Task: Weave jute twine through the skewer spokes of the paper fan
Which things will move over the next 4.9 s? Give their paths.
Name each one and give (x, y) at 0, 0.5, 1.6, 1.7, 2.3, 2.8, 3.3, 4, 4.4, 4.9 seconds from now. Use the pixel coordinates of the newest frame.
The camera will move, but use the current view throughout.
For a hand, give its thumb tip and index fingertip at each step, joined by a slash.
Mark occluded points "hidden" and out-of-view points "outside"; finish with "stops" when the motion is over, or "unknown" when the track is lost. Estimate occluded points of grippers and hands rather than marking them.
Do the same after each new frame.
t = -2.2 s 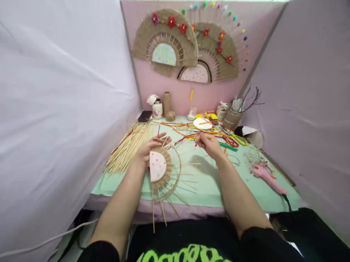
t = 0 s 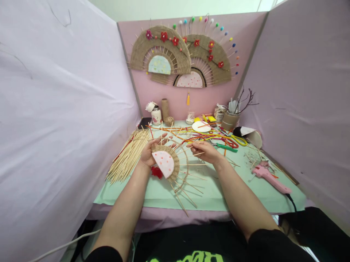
small paper fan with skewer spokes: (171, 160) (168, 158) (164, 152) (164, 152) (163, 150) (162, 149) (161, 146) (168, 142) (165, 139) (161, 135)
strand of jute twine: (190, 145) (190, 143) (190, 142) (190, 144) (190, 145) (191, 141) (188, 147) (190, 146) (194, 142) (199, 136)
left hand: (157, 140)/(167, 133) (155, 140)/(163, 131) (150, 137)/(157, 130) (150, 137)/(156, 129) (148, 136)/(154, 131) (148, 137)/(154, 131) (145, 137)/(149, 130) (162, 142)/(165, 141) (161, 141)/(162, 140) (158, 139)/(159, 137)
right hand: (193, 144)/(187, 146) (196, 138)/(190, 145) (196, 137)/(192, 144) (193, 141)/(190, 148) (196, 139)/(188, 149) (191, 143)/(190, 143) (190, 143)/(188, 148) (190, 147)/(192, 148) (196, 137)/(193, 143) (200, 135)/(198, 139)

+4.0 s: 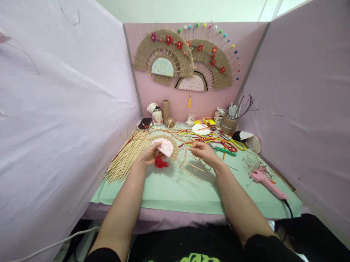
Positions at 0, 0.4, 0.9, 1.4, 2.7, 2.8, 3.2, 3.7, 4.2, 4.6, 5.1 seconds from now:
small paper fan with skewer spokes: (168, 143) (165, 140) (161, 136) (157, 133) (154, 131) (154, 130) (155, 131) (155, 133) (156, 134) (167, 139) (166, 140)
strand of jute twine: (190, 148) (194, 144) (199, 138) (200, 139) (191, 143) (186, 146) (184, 148) (191, 143) (199, 140) (190, 144) (191, 146)
left hand: (162, 142)/(165, 142) (161, 142)/(162, 141) (159, 139)/(159, 138) (154, 137)/(156, 134) (152, 135)/(153, 133) (152, 135)/(153, 133) (152, 135)/(155, 133) (153, 136)/(155, 134) (154, 137)/(154, 136) (163, 142)/(164, 141) (162, 143)/(163, 141)
right hand: (190, 149)/(192, 150) (197, 140)/(193, 145) (200, 137)/(199, 141) (206, 135)/(198, 138) (192, 143)/(190, 144) (187, 148)/(184, 148) (184, 150)/(181, 150) (192, 143)/(193, 147) (199, 140)/(198, 141) (190, 144)/(190, 146) (192, 143)/(192, 144)

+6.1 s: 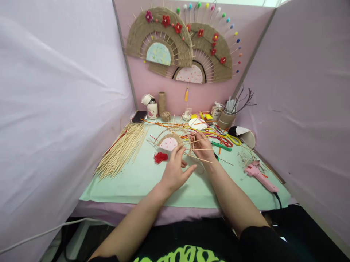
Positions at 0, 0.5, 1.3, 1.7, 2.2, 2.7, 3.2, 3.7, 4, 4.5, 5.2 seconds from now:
small paper fan with skewer spokes: (173, 139) (171, 140) (172, 140) (171, 130) (166, 131) (166, 131) (163, 131) (164, 131) (170, 130) (175, 131) (170, 132)
strand of jute twine: (191, 138) (192, 140) (192, 140) (194, 139) (190, 139) (190, 138) (196, 137) (201, 136) (197, 138) (194, 140) (196, 139)
left hand: (194, 166)/(188, 148) (188, 161)/(186, 154) (174, 147)/(185, 153) (179, 142)/(185, 142) (175, 144)/(181, 144) (175, 144)/(180, 144) (171, 143)/(175, 143) (172, 144)/(176, 144) (176, 148)/(181, 150) (178, 151)/(182, 143) (171, 151)/(178, 144)
right hand: (195, 133)/(197, 135) (194, 135)/(196, 136) (195, 135)/(196, 137) (196, 133)/(196, 135) (190, 138)/(191, 138) (190, 138)/(191, 139) (197, 135)/(198, 135) (205, 134)/(205, 131) (198, 137)/(200, 133) stops

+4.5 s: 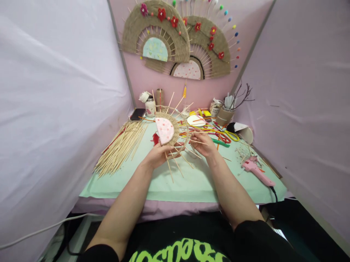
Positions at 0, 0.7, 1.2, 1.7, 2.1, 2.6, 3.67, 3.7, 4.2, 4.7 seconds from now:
small paper fan with skewer spokes: (172, 128) (167, 129) (166, 129) (166, 129) (173, 133) (171, 133) (170, 146) stops
strand of jute twine: (191, 137) (194, 136) (200, 130) (195, 133) (192, 134) (196, 131) (193, 132) (193, 132) (197, 131) (210, 126)
left hand: (175, 148)/(180, 140) (169, 148)/(176, 140) (165, 147)/(172, 140) (163, 148)/(172, 139) (168, 148)/(178, 146) (166, 149)/(175, 146) (157, 161)/(168, 161) (157, 161)/(168, 161) (159, 160)/(168, 160) (159, 159)/(168, 158)
right hand: (193, 133)/(195, 130) (195, 133)/(195, 130) (202, 127)/(205, 126) (194, 135)/(195, 134) (191, 133)/(192, 135) (197, 130)/(197, 131) (193, 131)/(193, 134) (193, 131)/(193, 134) (198, 129)/(198, 132) (211, 126)/(210, 127)

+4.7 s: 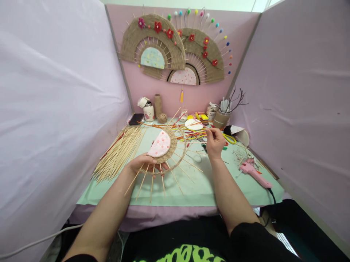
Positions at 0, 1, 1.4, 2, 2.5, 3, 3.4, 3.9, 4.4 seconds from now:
small paper fan with skewer spokes: (167, 149) (174, 155) (179, 159) (180, 162) (180, 164) (174, 168) (176, 173) (176, 175) (177, 176)
strand of jute twine: (206, 130) (189, 137) (187, 136) (186, 138) (186, 139) (193, 138) (202, 133) (198, 135) (189, 143)
left hand: (157, 163)/(166, 162) (162, 170)/(172, 169) (167, 174)/(178, 173) (167, 159)/(167, 161) (185, 148)/(184, 148) (178, 153)/(177, 153) (181, 159)/(180, 160) (181, 161)/(181, 161) (182, 162)/(183, 162)
right hand: (207, 130)/(206, 131) (194, 132)/(196, 133) (194, 131)/(192, 135) unknown

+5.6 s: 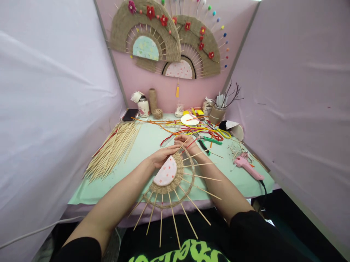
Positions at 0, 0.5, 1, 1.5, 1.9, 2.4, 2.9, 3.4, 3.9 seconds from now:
small paper fan with skewer spokes: (173, 178) (172, 178) (170, 176) (167, 166) (167, 165) (164, 168) (164, 169) (163, 167) (162, 164)
strand of jute twine: (177, 141) (183, 136) (192, 131) (180, 141) (179, 140) (181, 139) (188, 132) (187, 133) (179, 146)
left hand: (179, 149)/(183, 147) (179, 151)/(184, 146) (176, 150)/(180, 145) (168, 139)/(168, 133) (166, 138)/(165, 134) (163, 135)/(166, 135) (165, 136)/(166, 136) (162, 134)/(164, 135) (159, 133)/(160, 132)
right hand: (174, 141)/(176, 140) (184, 134)/(185, 133) (191, 128)/(192, 128) (179, 142)/(177, 141) (178, 141)/(178, 142) (181, 138)/(182, 140) (188, 130)/(190, 133) (187, 129)/(187, 134) (179, 142)/(180, 148)

